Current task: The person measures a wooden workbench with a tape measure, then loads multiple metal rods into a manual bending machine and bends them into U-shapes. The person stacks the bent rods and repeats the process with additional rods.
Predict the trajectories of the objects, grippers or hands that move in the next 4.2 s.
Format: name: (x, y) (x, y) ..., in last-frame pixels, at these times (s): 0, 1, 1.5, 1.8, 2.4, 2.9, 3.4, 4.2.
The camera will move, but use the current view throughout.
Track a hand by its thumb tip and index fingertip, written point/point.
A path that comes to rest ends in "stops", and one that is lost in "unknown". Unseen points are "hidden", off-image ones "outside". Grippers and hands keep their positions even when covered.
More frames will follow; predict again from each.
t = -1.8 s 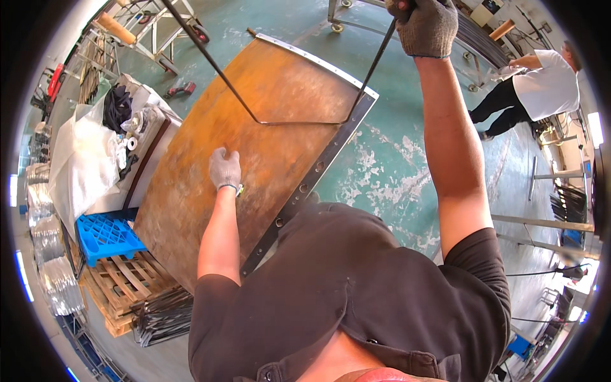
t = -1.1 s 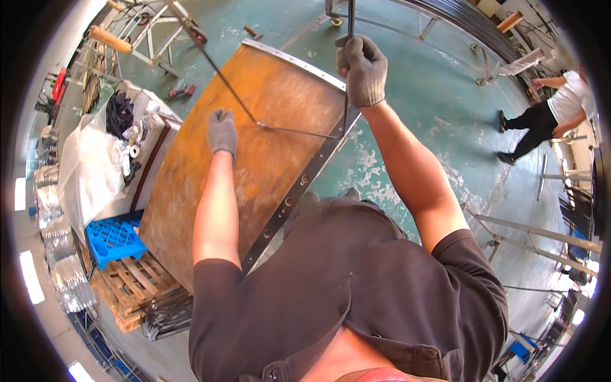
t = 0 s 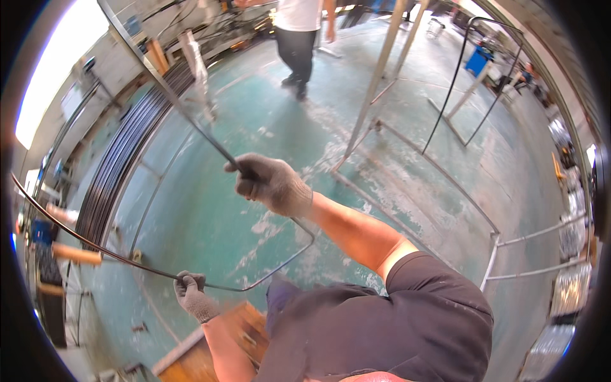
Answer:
single U-shaped black metal rod: (282, 265) outside outside hidden hidden hidden hidden hidden
left hand: (185, 272)/(187, 270) (319, 88)/(321, 92) (273, 84)/(273, 87) (269, 83)/(269, 85) (212, 64)/(213, 65) (203, 73)/(205, 74) (211, 50)/(213, 50) (205, 48)/(207, 49)
right hand: (244, 184)/(239, 176) outside outside unknown

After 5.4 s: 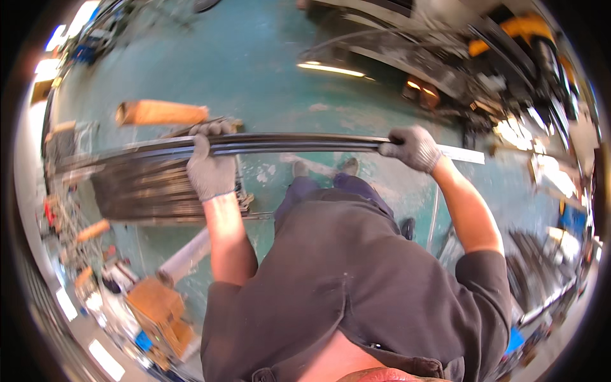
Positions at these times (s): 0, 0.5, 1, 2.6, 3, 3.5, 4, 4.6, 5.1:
bundle of black metal rods: (253, 143) (242, 153) (229, 147) (412, 91) (456, 82) (494, 83) (503, 88) (508, 94) (514, 95)
left hand: (195, 133)/(197, 131) (206, 148)/(209, 145) (168, 179)/(170, 176) (193, 45)/(200, 41) outside outside outside outside outside
right hand: (380, 155)/(394, 145) (346, 160)/(358, 146) (312, 134)/(325, 116) (503, 105)/(503, 93) (535, 109)/(532, 104) (551, 98)/(548, 93) (547, 96)/(542, 90) (545, 102)/(534, 97) (540, 116)/(532, 111)

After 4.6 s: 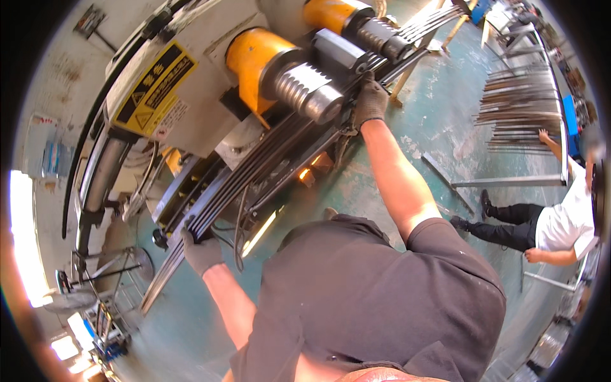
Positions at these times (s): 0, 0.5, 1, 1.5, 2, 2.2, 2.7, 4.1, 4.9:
bundle of black metal rods: (344, 93) (347, 95) (346, 87) (282, 134) (274, 144) (272, 144) (316, 106) (346, 85) (346, 85)
left hand: (180, 230)/(185, 219) (207, 198)/(215, 186) (175, 290)/(180, 275) (143, 301)/(149, 292) (138, 278)/(147, 273) (138, 278)/(147, 274) (139, 277)/(147, 272) (221, 260)/(224, 263) (237, 281)/(237, 281)
right hand: (366, 72)/(356, 84) (382, 93)/(372, 98) (374, 191)/(373, 201) (343, 239)/(348, 244) (348, 247)/(353, 251) (344, 253)/(349, 255) (336, 254)/(343, 255) (334, 216)/(340, 216) (330, 257)/(338, 254)

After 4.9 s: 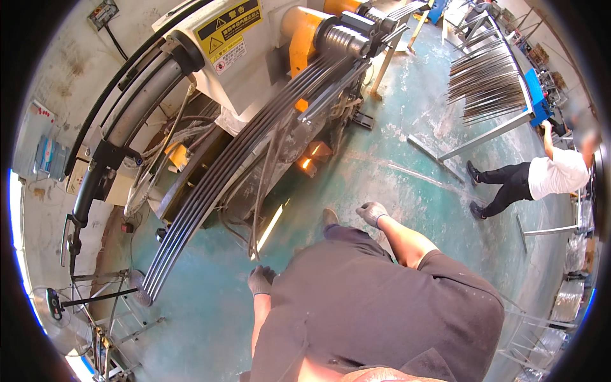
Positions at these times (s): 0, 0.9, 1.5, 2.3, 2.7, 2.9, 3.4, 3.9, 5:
bundle of black metal rods: (355, 48) (355, 48) (355, 48) (355, 48) (355, 48) (356, 49) (374, 37) (370, 42) (369, 44)
left hand: (260, 267)/(260, 267) (257, 253)/(258, 253) (278, 233)/(282, 232) outside outside outside outside outside outside
right hand: (358, 211)/(362, 211) (362, 220)/(365, 220) (372, 222)/(375, 222) (384, 87)/(380, 90) (375, 45)/(367, 46) (367, 41)/(360, 42) (357, 40)/(352, 41) (356, 41)/(349, 44) (353, 47)/(349, 39)

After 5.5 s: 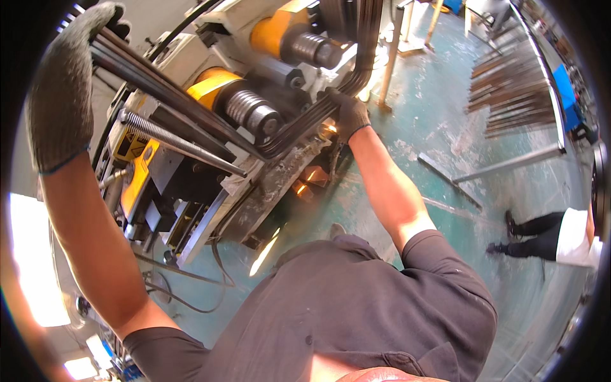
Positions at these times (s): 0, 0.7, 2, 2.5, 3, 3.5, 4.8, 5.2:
bundle of black metal rods: (305, 124) (370, 240) (440, 281) (442, 274) (448, 273) (444, 271) (440, 276) (436, 277)
left hand: (90, 35)/(100, 15) (194, 233)/(168, 195) (459, 242)/(461, 237) (457, 247)/(459, 243) (454, 250)/(453, 245) (438, 258)/(434, 249) (412, 272)/(412, 259) (437, 257)/(439, 246)
right hand: (334, 90)/(328, 93) (432, 198)/(431, 191) (505, 288)/(503, 283) (475, 289)/(472, 290) (472, 292)/(469, 293) (459, 301)/(457, 305) (435, 312)/(440, 314) (447, 285)/(449, 286)

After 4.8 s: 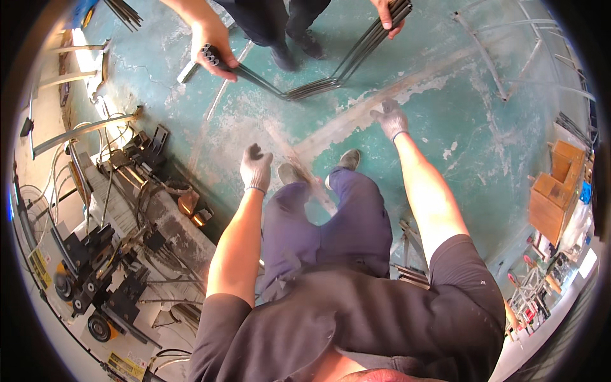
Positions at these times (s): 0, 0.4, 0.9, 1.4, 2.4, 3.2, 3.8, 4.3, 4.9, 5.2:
left hand: (268, 154)/(254, 145) (274, 95)/(262, 87) (277, 93)/(269, 86) (273, 90)/(268, 88) (275, 95)/(266, 87) (267, 123)/(256, 111) (270, 208)/(269, 196) (270, 227)/(269, 215) (263, 238)/(262, 228) (277, 234)/(275, 223)
right hand: (370, 111)/(383, 99) (341, 74)/(349, 69) (342, 68)/(345, 70) (339, 64)/(343, 65) (337, 70)/(340, 69) (336, 72)/(344, 65) (360, 157)/(369, 146) (388, 176)/(391, 166) (386, 42)/(397, 49) (394, 39)/(401, 48)

